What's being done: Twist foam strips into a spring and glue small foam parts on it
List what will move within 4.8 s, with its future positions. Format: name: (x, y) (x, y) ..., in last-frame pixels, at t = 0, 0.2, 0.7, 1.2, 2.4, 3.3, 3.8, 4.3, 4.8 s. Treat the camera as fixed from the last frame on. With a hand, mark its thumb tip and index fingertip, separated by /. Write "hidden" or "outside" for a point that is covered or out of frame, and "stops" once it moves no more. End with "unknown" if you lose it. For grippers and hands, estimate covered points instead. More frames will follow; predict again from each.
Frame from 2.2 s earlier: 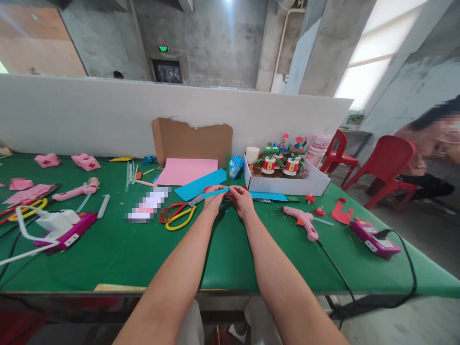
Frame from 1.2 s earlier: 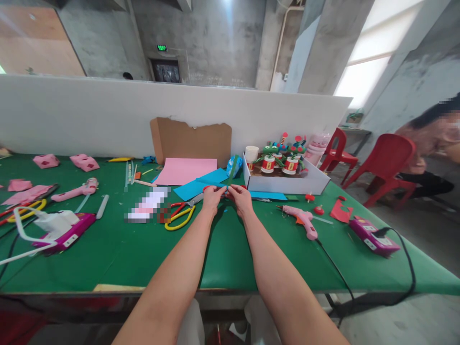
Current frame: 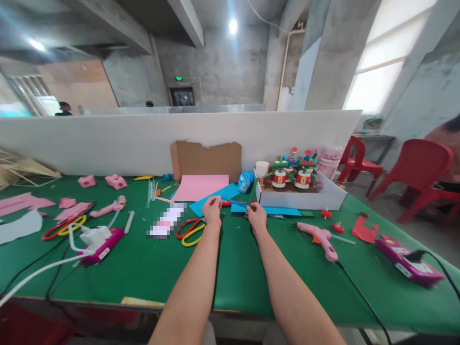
joined blue and green foam strips: (235, 203) (239, 203) (238, 202) (241, 203) stops
left hand: (219, 191)/(218, 197) (221, 192)/(220, 200) (241, 200)/(240, 206) (244, 202)/(241, 206) (244, 205)/(242, 207) (245, 205)/(242, 207) (247, 206)/(245, 203) (240, 204)/(240, 205) (241, 206)/(241, 206)

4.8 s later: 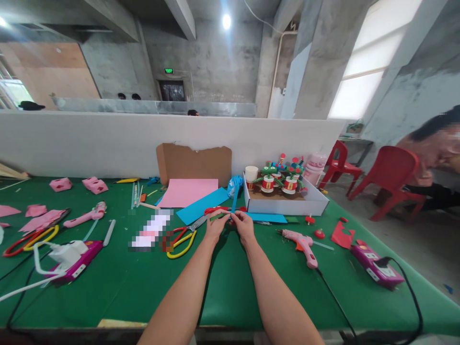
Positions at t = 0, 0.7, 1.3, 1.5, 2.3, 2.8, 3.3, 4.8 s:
joined blue and green foam strips: (231, 212) (235, 209) (243, 211) (233, 211) stops
left hand: (230, 214)/(230, 214) (226, 210)/(225, 211) (214, 202)/(214, 207) (230, 209)/(229, 211) stops
right hand: (229, 213)/(232, 214) (234, 210)/(236, 213) (244, 207)/(245, 209) (234, 210)/(237, 211) (230, 212)/(231, 214) (232, 212)/(235, 213) (230, 213)/(232, 214) (231, 214)/(231, 213)

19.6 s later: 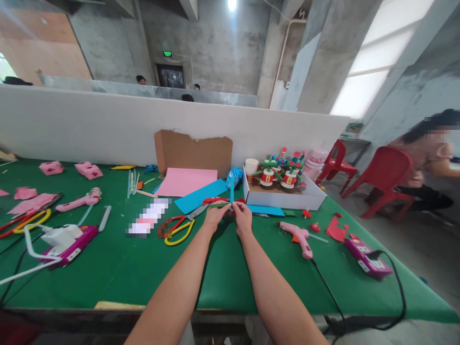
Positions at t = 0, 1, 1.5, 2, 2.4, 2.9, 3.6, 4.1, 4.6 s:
right hand: (232, 201)/(233, 203) (228, 205)/(229, 204) (232, 205)/(235, 207) (232, 204)/(234, 207) (231, 205)/(234, 208) (233, 204)/(235, 205) (238, 202)/(238, 205) (248, 199)/(243, 203) (254, 199)/(253, 202)

